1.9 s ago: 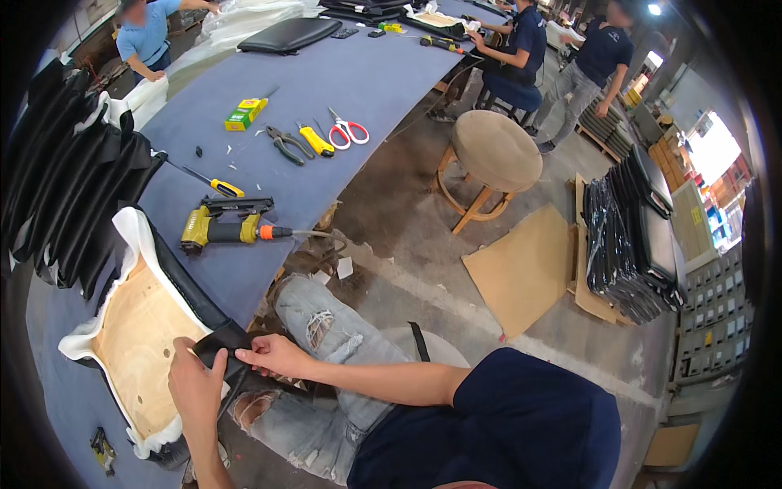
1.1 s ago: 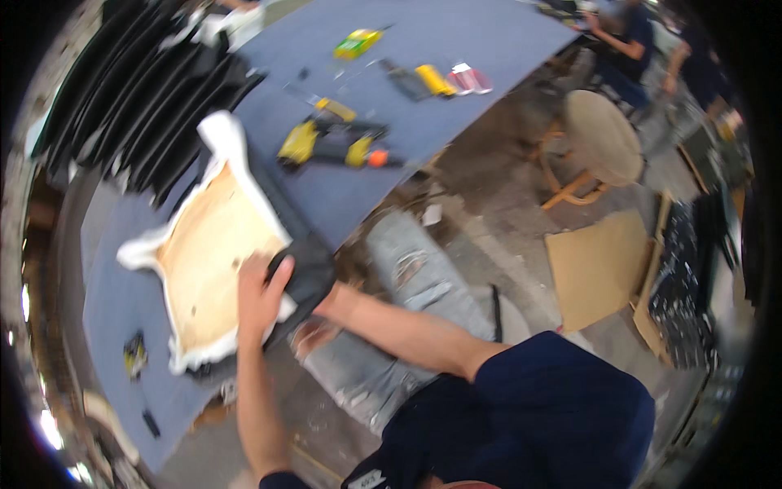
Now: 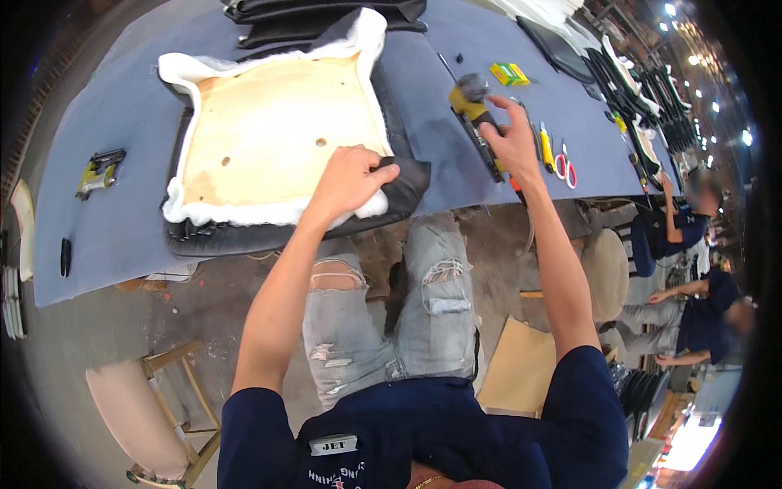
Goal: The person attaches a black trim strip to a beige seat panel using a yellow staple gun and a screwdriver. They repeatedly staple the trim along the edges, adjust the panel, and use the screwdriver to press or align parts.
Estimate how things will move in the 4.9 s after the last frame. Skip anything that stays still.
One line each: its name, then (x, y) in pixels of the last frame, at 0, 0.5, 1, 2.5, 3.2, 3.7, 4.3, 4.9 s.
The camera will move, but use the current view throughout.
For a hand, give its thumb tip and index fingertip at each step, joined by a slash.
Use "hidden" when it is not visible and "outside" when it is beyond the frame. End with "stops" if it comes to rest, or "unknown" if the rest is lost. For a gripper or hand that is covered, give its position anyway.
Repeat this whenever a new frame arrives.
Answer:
wooden seat panel with white foam and black cover: (279, 134) (289, 141) (284, 143) (304, 146) (306, 158) (308, 153) (305, 157) (298, 165)
yellow pneumatic staple gun with orange hose fitting: (483, 125) (465, 219) (460, 219) (489, 208) (480, 233) (478, 223) (475, 216) (482, 261)
left hand: (395, 171)/(362, 175) (398, 172)/(357, 178) (403, 174)/(365, 183) (440, 190)/(410, 168) (436, 190)/(413, 177) (434, 184)/(427, 162) (430, 183)/(417, 174) (427, 210)/(416, 188)
right hand: (481, 127)/(492, 99) (456, 233)/(455, 216) (455, 236)/(454, 219) (479, 210)/(483, 197) (464, 243)/(465, 230) (467, 232)/(467, 217) (460, 227)/(462, 211) (465, 271)/(468, 255)

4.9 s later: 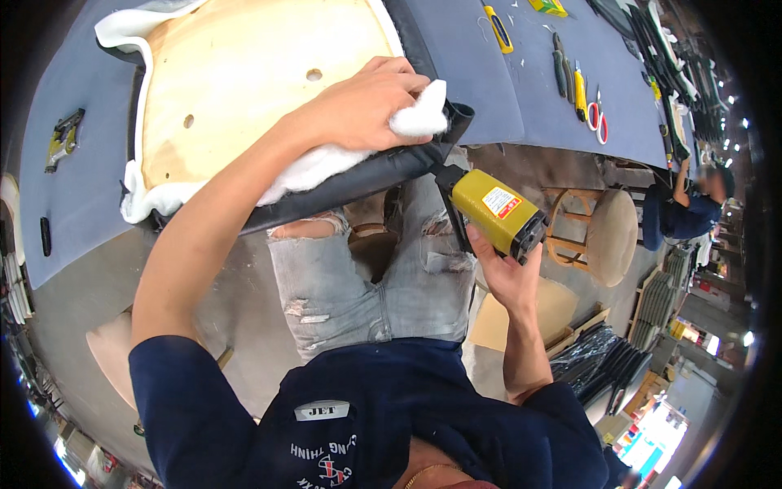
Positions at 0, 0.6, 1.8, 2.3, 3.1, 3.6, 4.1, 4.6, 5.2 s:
wooden seat panel with white foam and black cover: (257, 88) (255, 88) (256, 84) (262, 57) (255, 21) (238, 30) (239, 30) (247, 30) (252, 31)
yellow pneumatic staple gun with orange hose fitting: (491, 216) (473, 186) (478, 180) (507, 89) (496, 106) stops
long screwdriver with yellow and black handle: (495, 22) (495, 22) (495, 22) (495, 22) (495, 22) (505, 227) (457, 209) (447, 210) (446, 188)
left hand: (427, 144)/(415, 114) (419, 144)/(414, 118) (417, 128)/(412, 104) (241, 178)/(222, 147) (163, 120)/(142, 100) (325, 114)/(300, 78) (285, 115)/(269, 88) (286, 115)/(276, 90) (279, 114)/(267, 85)
right hand: (469, 228)/(476, 207) (452, 207)/(458, 179) (457, 193)/(460, 165) (495, 107)/(512, 71) (534, 49)/(529, 39) (506, 249)/(508, 205) (465, 242)/(458, 200) (459, 230)/(445, 205) (469, 209)/(451, 190)

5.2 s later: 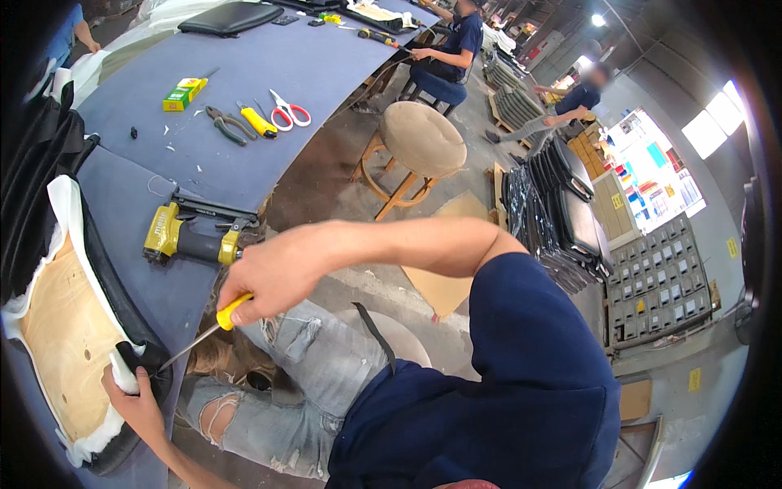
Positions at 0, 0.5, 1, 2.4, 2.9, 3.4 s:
wooden seat panel with white foam and black cover: (73, 336) (68, 344) (71, 352) (63, 323) (65, 322) (63, 346)
long screwdriver with yellow and black handle: (222, 322) (243, 363) (201, 377) (261, 359) (265, 358) (288, 324)
left hand: (134, 369)/(112, 359) (126, 379)/(106, 370) (141, 353)/(117, 344) (132, 351)/(116, 352) (136, 349)/(119, 348) (142, 357)/(129, 358)
right hand: (238, 322)/(232, 315) (269, 376)/(237, 346) (280, 316)/(248, 306) (274, 357)/(273, 360) (268, 339)/(271, 358) (317, 287)/(295, 303)

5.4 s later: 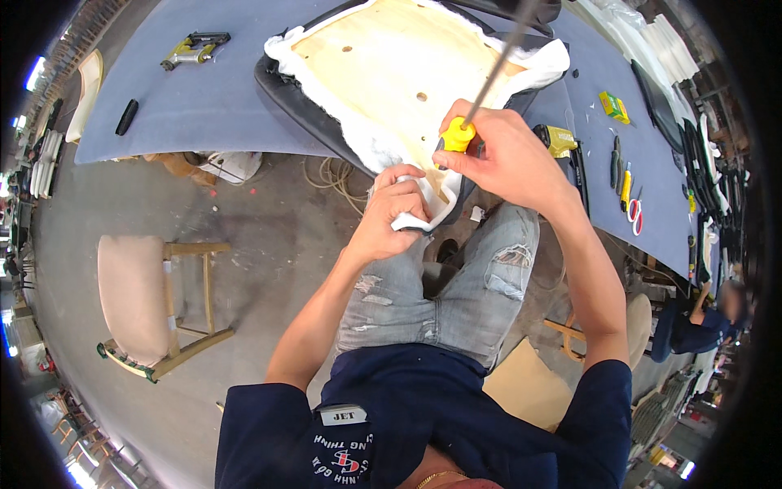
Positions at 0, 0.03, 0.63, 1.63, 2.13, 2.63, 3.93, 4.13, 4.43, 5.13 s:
wooden seat panel with white foam and black cover: (397, 79) (397, 79) (407, 83) (440, 67) (469, 68) (461, 65) (456, 61) (438, 64) (429, 70) (422, 69)
yellow pneumatic staple gun with orange hose fitting: (562, 153) (562, 153) (562, 153) (562, 153) (562, 153) (562, 153) (562, 153) (562, 153) (562, 153) (586, 172)
long screwdriver with yellow and black handle: (464, 125) (464, 128) (455, 151) (602, 155) (592, 164) stops
left hand: (413, 230)/(416, 224) (413, 231)/(416, 224) (412, 230)/(418, 223) (406, 225)/(427, 201) (448, 194)/(447, 162) (444, 166)/(433, 148) (461, 173)/(445, 160) (466, 174)/(451, 159) (477, 178)/(457, 158) (474, 194)/(467, 147)
right hand: (437, 173)/(447, 148) (435, 180)/(443, 155) (438, 186)/(447, 160) (594, 162)/(600, 160) (480, 204)/(483, 202) (454, 199)/(467, 192) (463, 197)/(489, 170) (452, 206)/(482, 175) (485, 186)/(490, 175) (578, 171)/(594, 151)

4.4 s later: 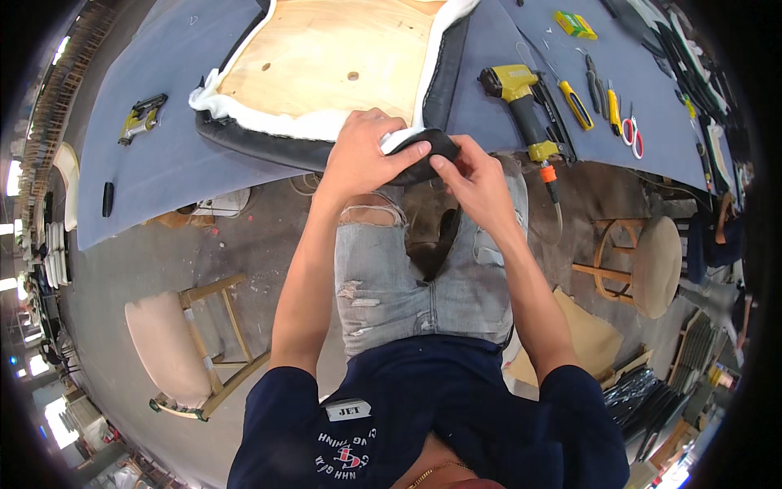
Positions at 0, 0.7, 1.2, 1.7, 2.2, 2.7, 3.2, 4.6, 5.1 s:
wooden seat panel with white foam and black cover: (336, 61) (328, 63) (328, 88) (327, 94) (320, 82) (321, 90) (319, 111) (313, 105) (316, 115)
yellow pneumatic staple gun with orange hose fitting: (525, 110) (558, 102) (497, 235) (453, 236) (448, 206) (473, 242) (458, 233) (461, 225) (450, 220)
left hand: (425, 151)/(401, 136) (426, 170)/(408, 122) (421, 159)/(397, 135) (419, 162)/(400, 138) (416, 145)/(412, 118) (404, 176)/(384, 146) (413, 171)/(402, 157) (401, 150)/(375, 134) (401, 155)/(381, 143)
right hand: (439, 157)/(445, 142) (546, 106)/(559, 76) (471, 263)/(470, 223) (427, 250)/(438, 185) (427, 232)/(432, 180) (447, 266)/(455, 208) (427, 249)/(432, 187) (440, 252)/(440, 190) (433, 232)/(419, 173)

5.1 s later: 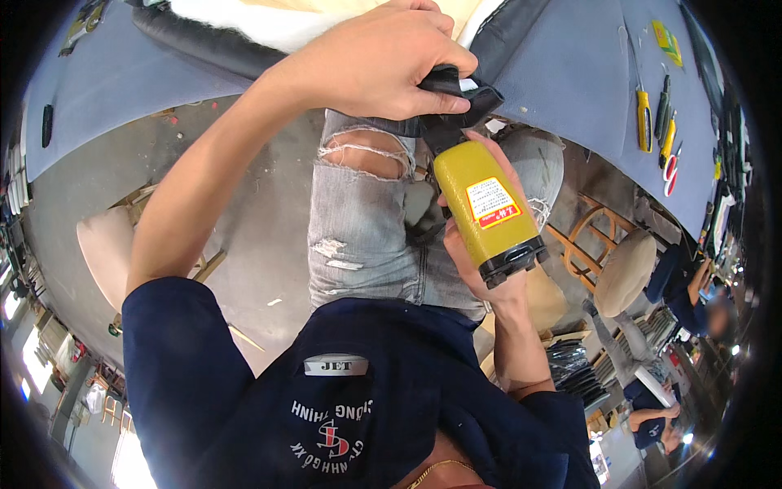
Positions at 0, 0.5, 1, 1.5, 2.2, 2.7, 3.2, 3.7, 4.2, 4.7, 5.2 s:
wooden seat panel with white foam and black cover: (336, 6) outside outside outside (308, 8) (314, 5) outside outside outside outside outside
yellow pneumatic staple gun with orange hose fitting: (483, 208) (476, 165) (498, 215) (489, 216) (445, 202) (411, 133) (527, 135) (580, 125) (528, 160) (533, 109) (530, 113)
left hand: (454, 105)/(429, 77) (461, 90)/(454, 60) (427, 116)/(399, 79) (411, 130)/(385, 60) (415, 95)/(377, 71) (410, 4)/(372, 32) (256, 43)/(227, 40) outside/(315, 9) (234, 85)/(256, 106) (287, 99)/(299, 107) (406, 37)/(389, 7)
right hand: (461, 221)/(469, 137) (448, 197)/(452, 155) (466, 244)/(487, 168) (456, 241)/(480, 165) (416, 207)/(431, 129) (388, 178)/(388, 86) (502, 151)/(511, 94) (582, 105)/(585, 85) (511, 196)/(530, 113) (515, 148)/(524, 65) (510, 151)/(525, 71)

